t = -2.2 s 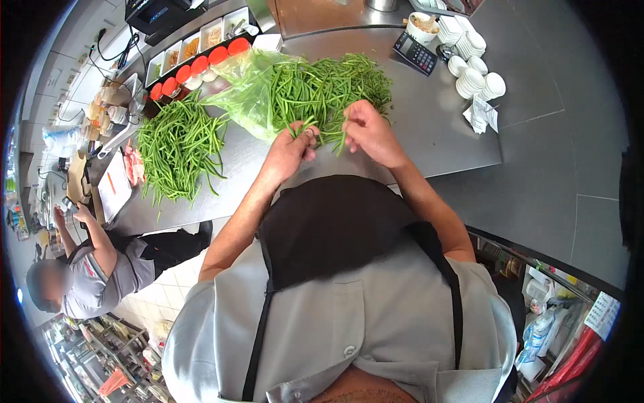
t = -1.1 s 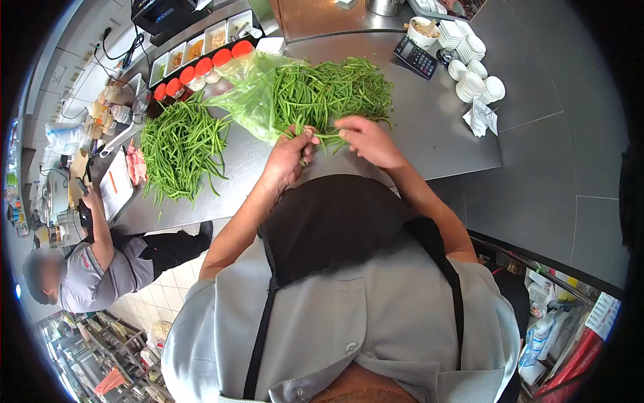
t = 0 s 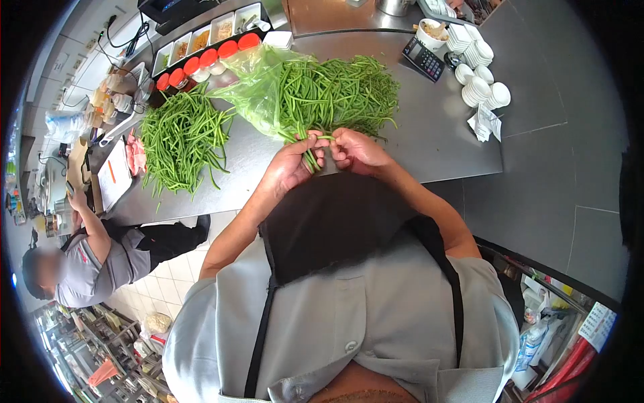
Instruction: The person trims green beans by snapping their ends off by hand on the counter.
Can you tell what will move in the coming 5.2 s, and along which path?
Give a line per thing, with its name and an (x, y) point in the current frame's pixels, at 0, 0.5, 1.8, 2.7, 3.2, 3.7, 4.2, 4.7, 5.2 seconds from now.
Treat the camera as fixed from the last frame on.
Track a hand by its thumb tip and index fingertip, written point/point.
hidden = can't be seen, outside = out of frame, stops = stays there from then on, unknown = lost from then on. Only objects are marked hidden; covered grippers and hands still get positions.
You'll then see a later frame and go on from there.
bunch of green beans: (306, 148) (295, 159) (313, 130) (318, 149) (333, 138) (340, 144) (315, 136) (315, 134) (316, 130)
left hand: (311, 136)/(319, 134) (296, 145)/(302, 143) (326, 129)/(330, 129) (317, 133)/(322, 132) (335, 143)/(333, 133) (336, 148)/(337, 139) (318, 121)/(322, 122) (314, 118)/(319, 117) (323, 119)/(329, 119)
right hand: (337, 141)/(334, 140) (327, 156)/(343, 158) (343, 142)/(340, 143) (350, 144)/(349, 143) (350, 140)/(352, 137) (358, 144)/(359, 139) (362, 129)/(361, 124) (347, 144)/(343, 140) (353, 144)/(351, 141)

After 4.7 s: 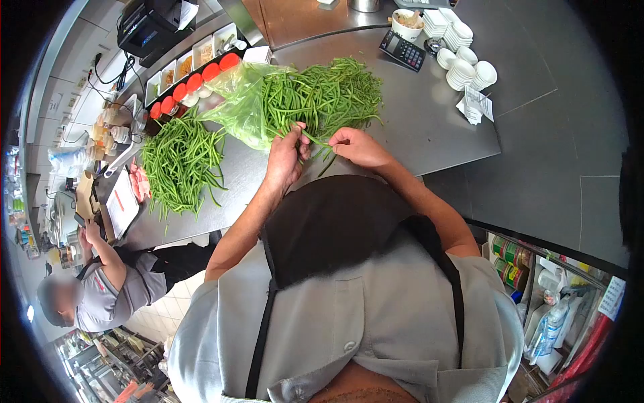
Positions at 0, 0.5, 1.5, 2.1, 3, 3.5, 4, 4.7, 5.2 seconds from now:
bunch of green beans: (301, 142) (302, 139) (330, 140) (310, 145) hidden hidden hidden hidden hidden
single thin green bean: (328, 165) (328, 165) (328, 165) (328, 165) (328, 165) (328, 165) (328, 165) (342, 145) hidden
left hand: (297, 127)/(302, 125) (305, 127)/(311, 126) (328, 147)/(326, 139) (310, 126)/(318, 128) (196, 123)/(200, 118) (323, 176)/(322, 180) (310, 128)/(298, 106) (314, 140)/(310, 128) (313, 154)/(311, 152)
right hand: (334, 148)/(330, 144) (340, 147)/(339, 144) (349, 140)/(348, 138) (344, 138)/(340, 135) (368, 132)/(367, 138) (365, 166)/(367, 166) (389, 125)/(391, 113) (352, 142)/(352, 140) (341, 145)/(338, 139)

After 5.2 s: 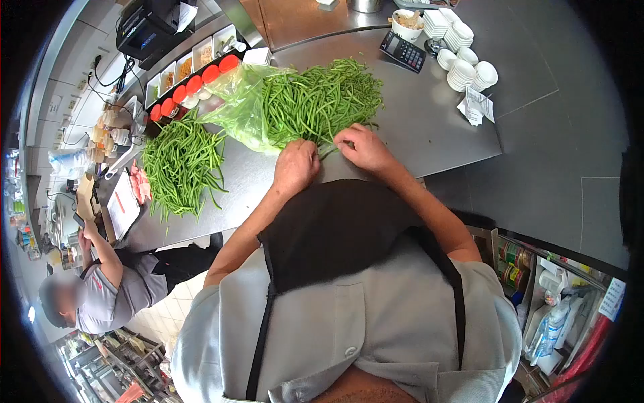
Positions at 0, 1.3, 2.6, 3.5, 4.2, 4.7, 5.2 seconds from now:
bunch of green beans: (308, 147) (311, 132) (333, 139) (315, 142) (332, 146) stops
left hand: (313, 156)/(311, 154) (307, 130)/(307, 132) (339, 138)/(341, 132) (309, 129)/(319, 136) (329, 149)/(330, 147) (328, 149)/(327, 145) (333, 150)/(332, 144)
right hand: (341, 147)/(338, 141) (339, 144)/(338, 147) (349, 125)/(351, 124) (340, 154)/(339, 151) (355, 139)/(355, 138) (346, 148)/(344, 143) (345, 148)/(345, 143)

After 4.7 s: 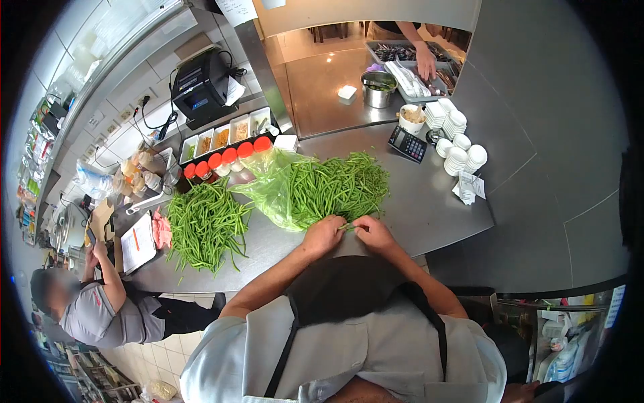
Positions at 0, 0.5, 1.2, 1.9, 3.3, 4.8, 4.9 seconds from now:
bunch of green beans: (343, 227) (346, 226) (319, 217) (331, 220) (346, 225) (338, 226) (329, 228)
left hand: (342, 230)/(341, 226) (347, 231)/(346, 225) (320, 200)/(323, 202) (334, 209)/(338, 209) (349, 228)/(346, 226) (338, 216)/(340, 212) (326, 216)/(330, 215)
right hand: (357, 229)/(355, 225) (356, 230)/(356, 226) (360, 217)/(357, 215) (348, 227)/(347, 229) (364, 227)/(367, 223) (364, 202)/(363, 196) (364, 216)/(363, 211)

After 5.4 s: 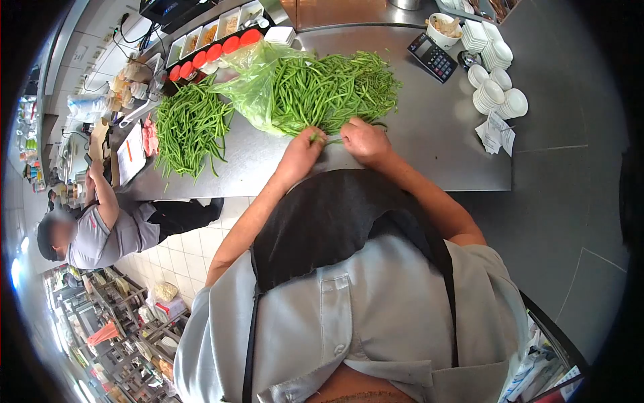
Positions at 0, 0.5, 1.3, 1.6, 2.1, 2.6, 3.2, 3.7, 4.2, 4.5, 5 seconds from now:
bunch of green beans: (318, 138) (323, 142) (300, 136) (301, 138) (305, 139) (314, 143) (335, 138) (311, 131) (311, 134) (326, 149) (315, 140)
left hand: (321, 140)/(323, 138) (324, 145)/(320, 139) (300, 122)/(305, 123) (300, 123)/(307, 124) (301, 125)/(310, 126) (320, 130)/(325, 132) (334, 142)/(334, 134) (310, 120)/(316, 120) (311, 123)/(318, 122) (324, 133)/(331, 137) (325, 129)/(328, 131)
right hand: (346, 138)/(349, 136) (346, 140)/(349, 138) (331, 137)/(330, 137) (329, 142)/(328, 143) (335, 129)/(331, 135) (378, 136)/(376, 132) (355, 135)/(356, 132) (345, 130)/(341, 127) (340, 144)/(341, 145) (338, 156)/(343, 156) (383, 127)/(385, 125)

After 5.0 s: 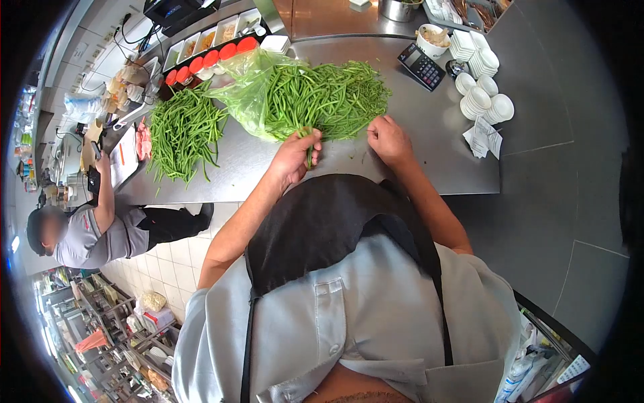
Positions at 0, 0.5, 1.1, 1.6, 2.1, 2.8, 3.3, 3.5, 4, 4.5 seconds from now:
bunch of green beans: (307, 144) (329, 134) (312, 127) (316, 147) (307, 143) (328, 132) (314, 127) (303, 132) (301, 131) (305, 142)
left hand: (317, 134)/(320, 136) (340, 143)/(340, 142) (323, 125)/(324, 126) (324, 142)/(326, 142) (317, 134)/(319, 135) (333, 139)/(327, 131) (325, 126)/(327, 127) (304, 118)/(312, 119) (303, 122)/(310, 115) (303, 125)/(311, 123)
right hand: (374, 133)/(375, 131) (347, 139)/(347, 135) (334, 139)/(337, 144) (345, 137)/(343, 142) (362, 128)/(361, 125) (355, 133)/(355, 131) (348, 113)/(347, 122) (339, 132)/(335, 134) (337, 148)/(335, 145) (337, 152)/(334, 149)

